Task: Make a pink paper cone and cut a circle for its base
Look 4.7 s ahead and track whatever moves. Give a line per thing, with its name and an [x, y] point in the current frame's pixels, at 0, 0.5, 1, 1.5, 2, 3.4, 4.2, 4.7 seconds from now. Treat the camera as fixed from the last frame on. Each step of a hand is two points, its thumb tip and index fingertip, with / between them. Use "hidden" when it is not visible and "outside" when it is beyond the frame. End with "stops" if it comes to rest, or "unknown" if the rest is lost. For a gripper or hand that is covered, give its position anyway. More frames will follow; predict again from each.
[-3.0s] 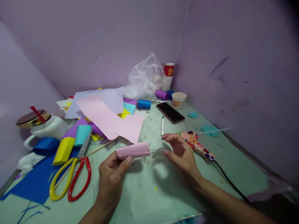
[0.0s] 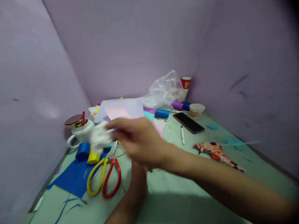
pink paper tube: hidden [159, 153] [159, 155] [155, 156] [151, 157] hidden [163, 153] [168, 156]
crumpled white tissue: [100, 137] [179, 141] [184, 153] [88, 142] [76, 145] [66, 158] [90, 150] [90, 150]
left hand: [150, 150]/[152, 148] [159, 154]/[155, 151] [157, 156]/[156, 153] [154, 153]/[156, 157] [153, 154]/[155, 154] [153, 152]/[155, 155] [162, 159]/[160, 155] [168, 162]/[166, 157]
right hand: [115, 136]/[105, 131] [184, 137]/[184, 138] [180, 139]/[182, 141] [79, 137]/[88, 137] [82, 139]/[73, 141] [64, 151]/[54, 152] [176, 159]/[173, 137] [173, 161]/[170, 140]

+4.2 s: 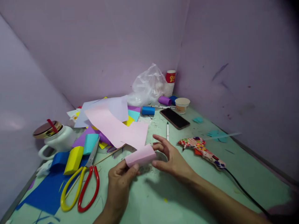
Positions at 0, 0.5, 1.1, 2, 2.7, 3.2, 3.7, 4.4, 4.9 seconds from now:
pink paper tube: [141, 156] [146, 159] [146, 158] [150, 167] [150, 156] [148, 159] [145, 165] [148, 163] [148, 162]
left hand: [139, 163]/[139, 158] [144, 166]/[144, 161] [142, 166]/[141, 157] [143, 165]/[147, 164] [151, 168]/[142, 155] [144, 166]/[137, 155] [143, 169]/[142, 172] [147, 169]/[149, 164] [149, 170]/[149, 171]
right hand: [152, 163]/[152, 137] [150, 165]/[149, 141] [153, 164]/[151, 142] [145, 187]/[141, 152] [151, 172]/[145, 145] [151, 168]/[142, 150] [145, 166]/[143, 166] [148, 161]/[151, 161] [148, 162]/[146, 157]

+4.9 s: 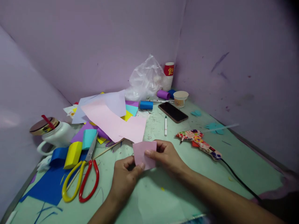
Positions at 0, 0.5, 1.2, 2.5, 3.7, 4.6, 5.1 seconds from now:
pink paper tube: [145, 155] [146, 146] [139, 151] [146, 162] [149, 160] [154, 152] [153, 152]
scissors with red and yellow handles: [85, 167] [85, 167] [85, 167] [85, 167] [85, 165] [121, 164] [123, 169]
left hand: [146, 163]/[147, 164] [130, 154]/[132, 150] [133, 163]/[142, 160] [141, 166]/[144, 168] [86, 169]/[81, 162] [115, 170]/[126, 147] [115, 171]/[126, 152]
right hand: [145, 154]/[144, 150] [148, 155]/[148, 152] [144, 152]/[150, 164] [143, 164]/[142, 163] [146, 155]/[146, 156] [151, 148]/[149, 150] [151, 152]/[147, 153]

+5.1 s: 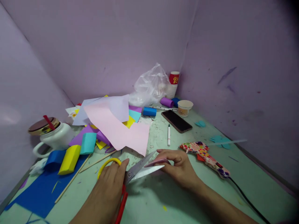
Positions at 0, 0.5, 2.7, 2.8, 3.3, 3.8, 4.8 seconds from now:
pink paper tube: [157, 164] [157, 165] [157, 169] [157, 169] [156, 170] [156, 172] [153, 169]
scissors with red and yellow handles: [123, 180] hidden [123, 181] [123, 181] [123, 182] [123, 182] [99, 170]
right hand: [155, 164]/[151, 165] [154, 164]/[150, 166] [154, 168]/[150, 170] [154, 168]/[151, 171] [153, 168]/[151, 172] [152, 169]/[150, 173] [150, 163]/[149, 165]

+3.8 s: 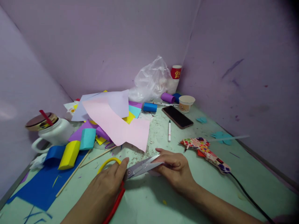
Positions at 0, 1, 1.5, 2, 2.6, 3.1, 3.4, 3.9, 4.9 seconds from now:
pink paper tube: [156, 168] [153, 165] [154, 158] [153, 149] [140, 166] [143, 175] [142, 173] [144, 167] [139, 171]
scissors with red and yellow handles: [122, 177] [99, 165] [88, 160] [87, 168] [86, 178] stops
right hand: [152, 164]/[150, 169] [150, 159]/[149, 160] [155, 152]/[152, 148] [159, 151]/[159, 145] [149, 168]/[147, 151] [147, 169]/[147, 165] [148, 170]/[149, 170] [158, 174]/[150, 181] [152, 159]/[150, 151]

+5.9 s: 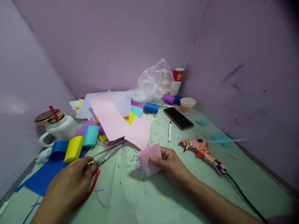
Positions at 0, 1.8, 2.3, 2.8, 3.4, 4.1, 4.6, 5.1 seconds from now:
pink paper tube: [150, 159] [156, 162] [161, 151] [157, 154] [160, 156] [160, 155] [158, 157] [159, 159]
scissors with red and yellow handles: [93, 168] hidden [123, 163] [123, 168] [123, 168] [124, 169] [124, 169] [128, 171]
right hand: [149, 159]/[145, 154] [153, 154]/[149, 153] [160, 146]/[157, 147] [156, 152]/[154, 152] [157, 153]/[155, 154] [156, 153]/[155, 155] [154, 156]/[152, 158] [152, 162]/[149, 163]

